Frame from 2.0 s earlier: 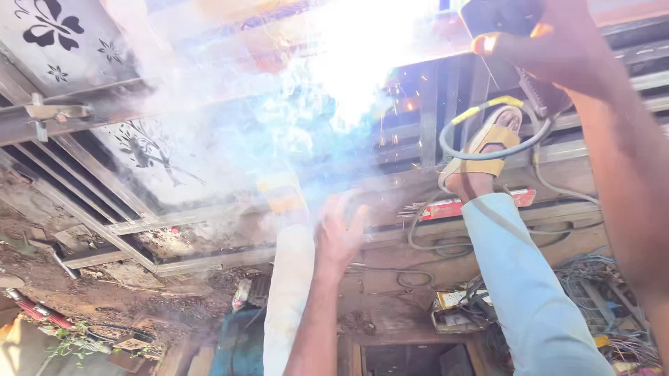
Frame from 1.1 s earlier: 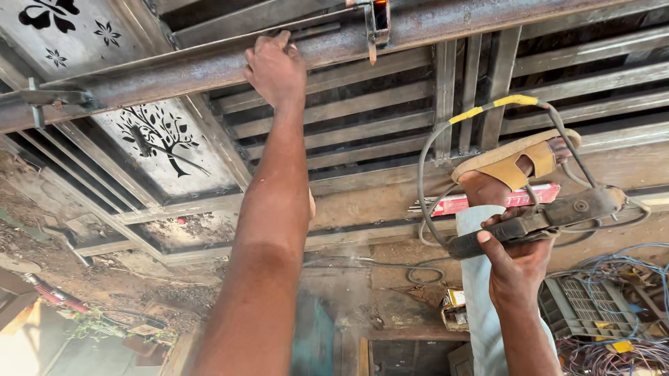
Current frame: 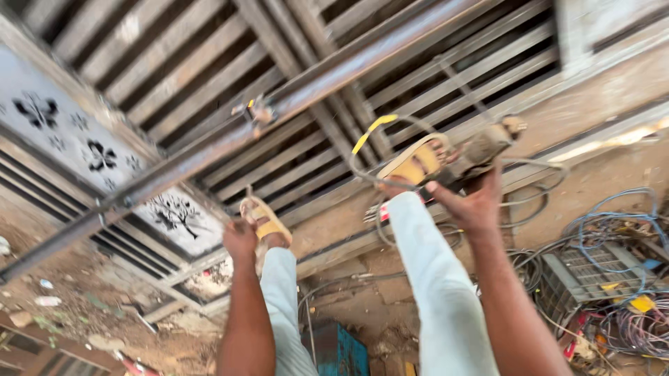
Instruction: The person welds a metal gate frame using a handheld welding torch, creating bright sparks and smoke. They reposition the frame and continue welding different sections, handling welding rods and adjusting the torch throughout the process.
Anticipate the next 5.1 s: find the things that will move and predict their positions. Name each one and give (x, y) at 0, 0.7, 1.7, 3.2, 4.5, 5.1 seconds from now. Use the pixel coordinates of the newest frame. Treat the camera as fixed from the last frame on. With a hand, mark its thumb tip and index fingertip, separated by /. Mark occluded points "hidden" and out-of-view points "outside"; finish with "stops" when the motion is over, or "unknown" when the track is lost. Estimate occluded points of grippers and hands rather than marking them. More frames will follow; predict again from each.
welding electrode holder with cable: (476, 159) outside outside outside outside (568, 4)
short steel rod: (249, 204) (425, 117) outside hidden hidden hidden
left hand: (251, 216)/(243, 219) (415, 147)/(411, 144) outside outside outside (544, 84)/(535, 89)
right hand: (432, 187)/(469, 146) outside (642, 30)/outside (565, 19)/outside (565, 25)/outside (548, 32)/(561, 5)

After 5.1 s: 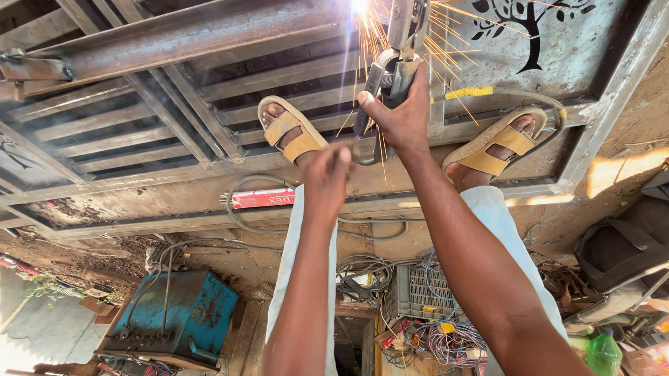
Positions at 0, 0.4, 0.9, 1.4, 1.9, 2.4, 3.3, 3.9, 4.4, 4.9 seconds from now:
welding electrode holder with cable: (395, 68) (386, 74) (386, 73) (386, 73) (384, 74) (385, 74) (385, 75) (384, 73) (384, 74) (387, 81)
left hand: (349, 150)/(353, 147) (372, 168)/(340, 133) (382, 164)/(345, 129) (382, 165)/(342, 130) (379, 165)/(340, 133) stops
right hand: (363, 94)/(393, 64) (356, 97)/(388, 65) (350, 98)/(383, 68) (349, 100)/(383, 69) (349, 101)/(381, 71) (351, 101)/(382, 72) (352, 103)/(379, 73) (349, 104)/(380, 69) (350, 103)/(379, 77) (350, 105)/(389, 78)

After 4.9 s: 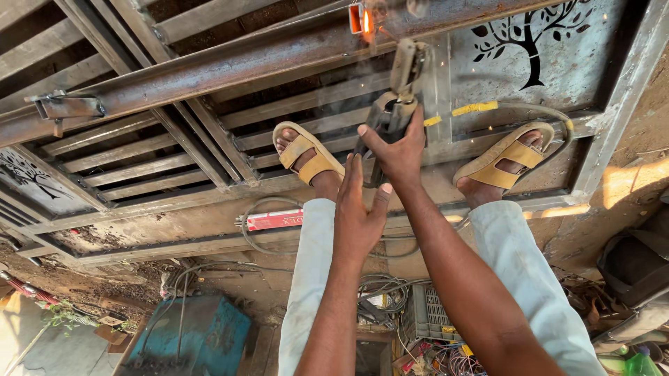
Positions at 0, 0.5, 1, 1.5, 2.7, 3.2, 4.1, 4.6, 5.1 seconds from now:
welding electrode holder with cable: (395, 104) (365, 125) (367, 110) (370, 105) (406, 103) (397, 91) (398, 88) (397, 90) (430, 83)
left hand: (389, 184)/(355, 155) (397, 193)/(365, 169) (399, 193)/(369, 168) (398, 191)/(370, 170) (398, 188)/(365, 152) (396, 187)/(356, 153) (395, 186)/(363, 151) (399, 187)/(369, 156) (398, 186)/(370, 152)
right hand: (361, 128)/(397, 101) (376, 160)/(387, 111) (380, 142)/(381, 93) (387, 140)/(384, 93) (399, 127)/(407, 103) (368, 113)/(384, 96) (381, 103)/(382, 94) (378, 106)/(382, 97) (419, 92)/(421, 81)

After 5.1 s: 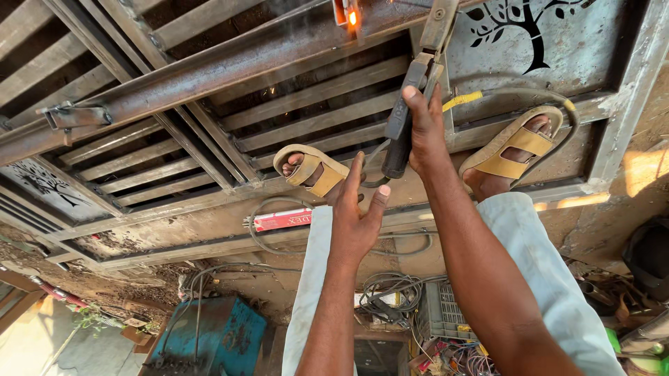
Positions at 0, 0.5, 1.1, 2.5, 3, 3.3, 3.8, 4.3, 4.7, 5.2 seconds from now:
welding electrode holder with cable: (420, 78) (401, 78) (396, 77) (391, 75) (395, 75) (391, 77) (389, 82) (543, 201) (582, 189) (610, 179)
left hand: (389, 186)/(361, 152) (390, 187)/(365, 156) (391, 187)/(365, 158) (380, 174)/(357, 146) (380, 175)/(357, 146) (377, 175)/(354, 144) (371, 174)/(347, 145) (391, 186)/(391, 184) outside outside
right hand: (409, 88)/(413, 77) (398, 77)/(391, 87) (401, 60)/(381, 75) (390, 62)/(379, 78) (401, 56)/(379, 77) (387, 76)/(380, 78) (355, 119)/(392, 87) (485, 221)/(526, 193) (528, 199)/(559, 185) (565, 186)/(592, 174)

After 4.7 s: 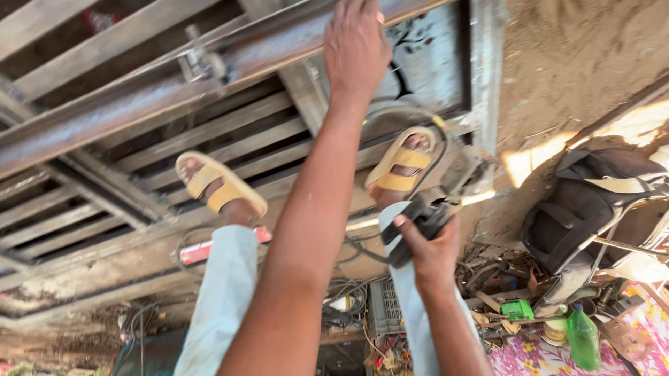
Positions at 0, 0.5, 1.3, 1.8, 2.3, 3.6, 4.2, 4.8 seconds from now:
welding electrode holder with cable: (439, 204) (456, 193) (450, 185) (412, 180) (363, 179) (319, 169) (301, 184) (276, 135)
short steel rod: hidden outside outside (263, 114) (232, 52) (243, 68) (249, 60) (250, 60)
left hand: (374, 19)/outside (367, 12)/outside (376, 9)/outside (262, 140)/(271, 139) (237, 66)/(242, 62) (226, 83)/(226, 73) (223, 69)/(227, 63) (220, 68)/(225, 61)
right hand: (397, 218)/(425, 201) (419, 205)/(446, 188) (415, 198)/(443, 183) (371, 205)/(403, 178) (326, 207)/(361, 178) (319, 197)/(330, 156) (310, 214)/(308, 174) (266, 163)/(291, 138)

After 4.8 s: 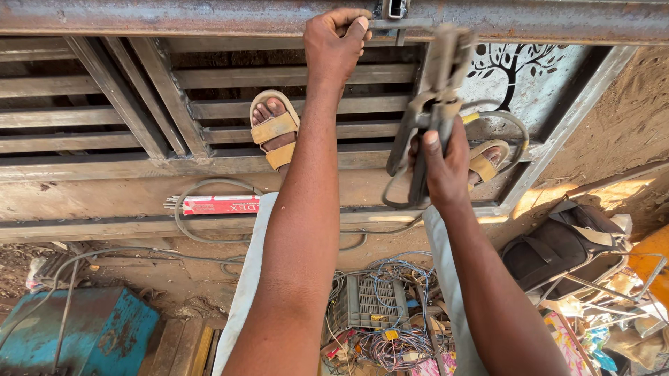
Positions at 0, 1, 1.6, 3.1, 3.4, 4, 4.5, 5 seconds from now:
welding electrode holder with cable: (434, 110) (432, 89) (438, 87) (453, 80) (453, 83) (452, 83) (470, 86) (398, 96)
short steel rod: (397, 24) (396, 25) (396, 25) (395, 24) (391, 31) (393, 27) (394, 25) (392, 11)
left hand: (363, 19)/(368, 14) (361, 21)/(367, 16) (360, 20)/(366, 15) (358, 21)/(364, 18) (358, 24)/(364, 22) (355, 26)/(359, 16) (360, 23)/(364, 19) (338, 60)/(338, 62)
right hand: (431, 134)/(428, 117) (397, 107)/(426, 86) (415, 103)/(425, 84) (432, 102)/(441, 84) (437, 96)/(437, 78) (438, 94)/(439, 66) (441, 117)/(460, 82) (392, 144)/(425, 99)

